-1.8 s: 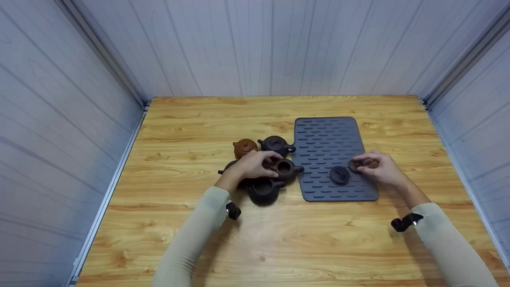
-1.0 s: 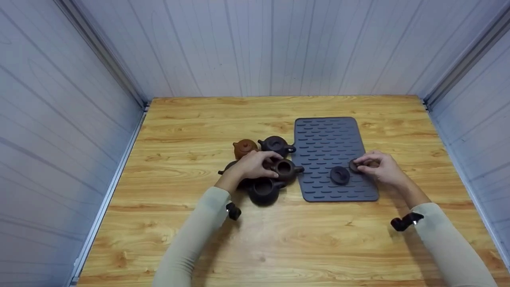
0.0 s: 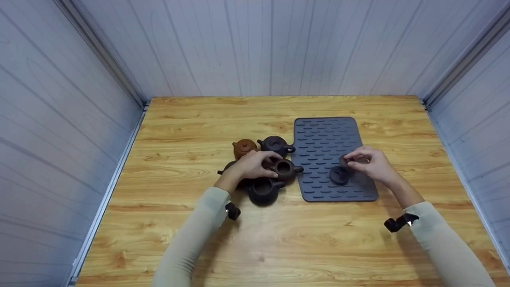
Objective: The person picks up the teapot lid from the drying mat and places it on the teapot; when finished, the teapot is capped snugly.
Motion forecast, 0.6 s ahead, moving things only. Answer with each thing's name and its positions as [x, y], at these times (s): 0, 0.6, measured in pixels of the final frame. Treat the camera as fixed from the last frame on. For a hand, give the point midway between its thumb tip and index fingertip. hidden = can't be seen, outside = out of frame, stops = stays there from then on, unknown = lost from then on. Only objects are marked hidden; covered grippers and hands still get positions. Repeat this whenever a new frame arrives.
brown teapot lid: [347, 160] [329, 161]
right hand: [343, 159] [325, 160]

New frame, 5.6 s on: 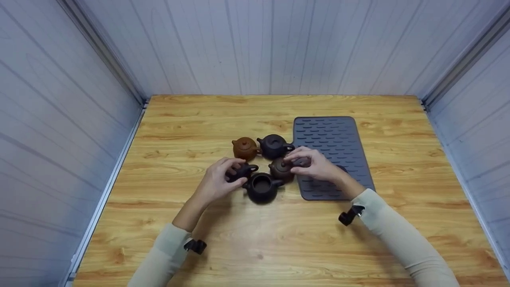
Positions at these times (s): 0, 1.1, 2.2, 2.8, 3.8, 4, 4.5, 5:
left hand: [243, 169] [249, 184] stops
right hand: [285, 164] [314, 162] [335, 173] [336, 174] [334, 173] [334, 173] [335, 169] [332, 163]

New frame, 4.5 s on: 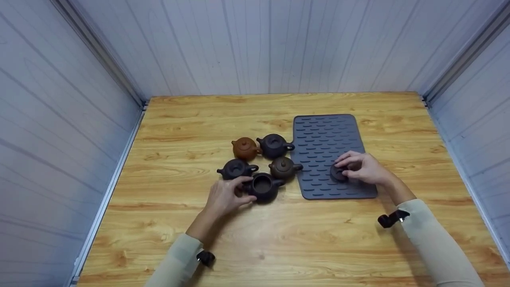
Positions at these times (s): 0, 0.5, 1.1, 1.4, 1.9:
black teapot lid: [339, 171] [335, 166] [324, 167] [316, 168] [302, 167]
right hand: [336, 168] [333, 162] [321, 164] [313, 165] [299, 165]

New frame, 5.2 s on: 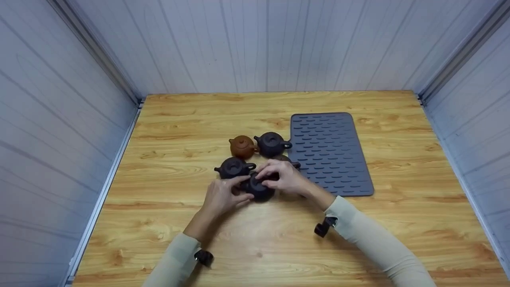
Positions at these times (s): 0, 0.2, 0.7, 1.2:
left hand: [249, 185] [248, 184] [246, 180] [234, 169]
right hand: [257, 180] [256, 180] [262, 177] [281, 167]

